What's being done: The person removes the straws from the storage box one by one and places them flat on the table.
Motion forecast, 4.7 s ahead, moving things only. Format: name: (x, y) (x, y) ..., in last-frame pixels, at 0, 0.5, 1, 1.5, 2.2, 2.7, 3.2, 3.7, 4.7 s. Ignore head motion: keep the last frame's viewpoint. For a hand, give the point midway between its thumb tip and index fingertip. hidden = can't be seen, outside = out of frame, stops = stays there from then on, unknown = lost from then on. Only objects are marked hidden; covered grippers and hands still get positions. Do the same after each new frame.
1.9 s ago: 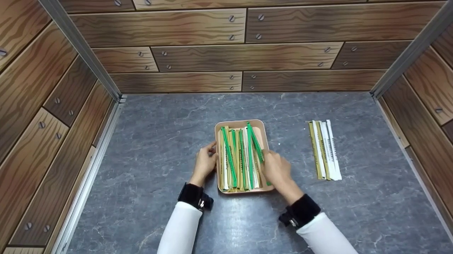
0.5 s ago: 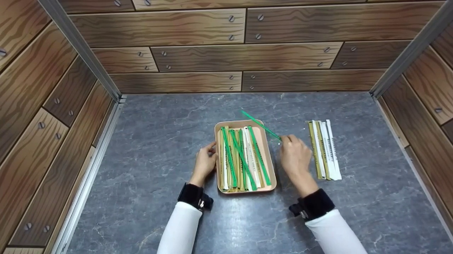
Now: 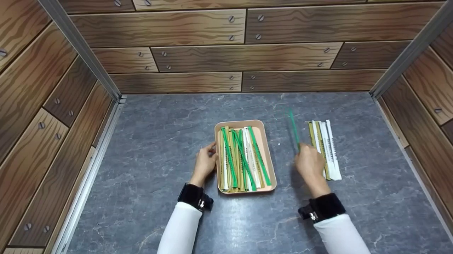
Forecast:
green wrapped straw: (295, 133) (331, 143) (334, 147) (336, 150) stops
green wrapped straw: (244, 161) (244, 161) (244, 161) (244, 161) (244, 161) (245, 156) (256, 145) (291, 140) (309, 143)
right hand: (305, 153) (337, 162) (341, 160) (297, 155) (252, 170) (256, 166) (268, 158) (303, 153) (318, 157)

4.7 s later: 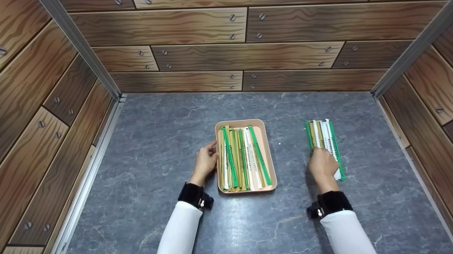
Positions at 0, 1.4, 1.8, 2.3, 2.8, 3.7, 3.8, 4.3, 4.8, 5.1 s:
green wrapped straw: (260, 156) (260, 156) (257, 147) (257, 146) (257, 146) (310, 141) (313, 143) (313, 144) (315, 150) (315, 150)
left hand: (224, 149) (226, 160) stops
right hand: (319, 157) (261, 166) (263, 165) (265, 165) (266, 160) (318, 156) (321, 157) (320, 157) (292, 157) (266, 163)

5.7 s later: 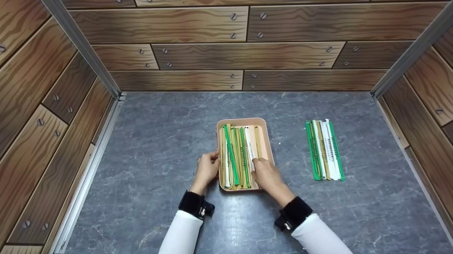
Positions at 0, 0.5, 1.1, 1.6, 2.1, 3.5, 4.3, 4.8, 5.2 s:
white wrapped straw: (250, 153) (250, 152) (254, 148) (281, 135) (322, 139) (322, 149) stops
right hand: (260, 169) (259, 170) (263, 164) (293, 157) (329, 157) (277, 160) (242, 172) (252, 169) (255, 169)

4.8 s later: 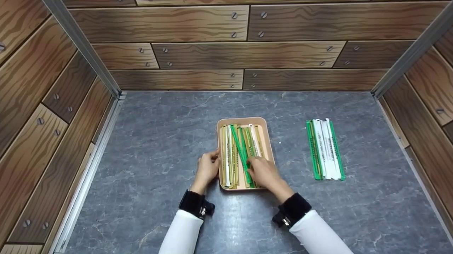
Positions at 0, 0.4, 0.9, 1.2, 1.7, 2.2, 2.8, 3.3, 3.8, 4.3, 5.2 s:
gold wrapped straw: hidden hidden (252, 152) (250, 150) (258, 145) (299, 137) (328, 143) (329, 148) stops
right hand: (253, 169) (255, 169) (257, 168) (258, 167) (269, 163) (308, 156) (334, 157) (323, 157) (271, 165) (247, 173) (255, 168)

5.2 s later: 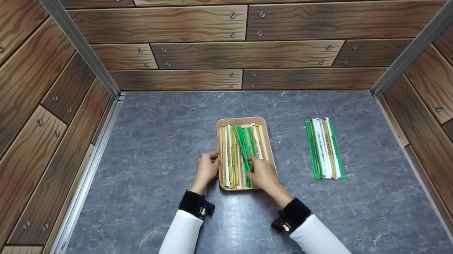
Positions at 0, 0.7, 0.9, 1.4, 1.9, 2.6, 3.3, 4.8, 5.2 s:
green wrapped straw: (242, 148) (284, 138) (302, 137) (325, 143) (322, 145) stops
right hand: (255, 168) (295, 163) (312, 161) (332, 162) (332, 159) (282, 160) (266, 168) (264, 162) (267, 162)

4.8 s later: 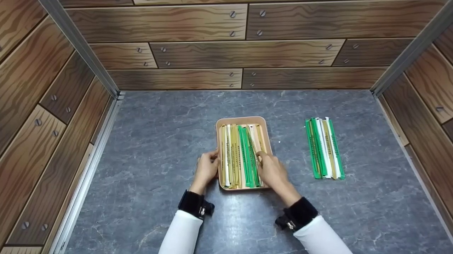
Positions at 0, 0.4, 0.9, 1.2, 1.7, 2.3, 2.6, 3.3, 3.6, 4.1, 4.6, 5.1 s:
gold wrapped straw: (253, 147) (256, 146) (286, 137) (313, 138) (326, 140) (326, 145) stops
white wrapped straw: (256, 146) (256, 146) (256, 146) (256, 146) (256, 146) (256, 146) (256, 146) (255, 150) (256, 149) (263, 145) (301, 137) (320, 138)
right hand: (264, 162) (267, 161) (294, 155) (319, 154) (332, 152) (296, 155) (267, 163) (264, 169) (266, 170) (274, 163) (310, 156) (328, 156)

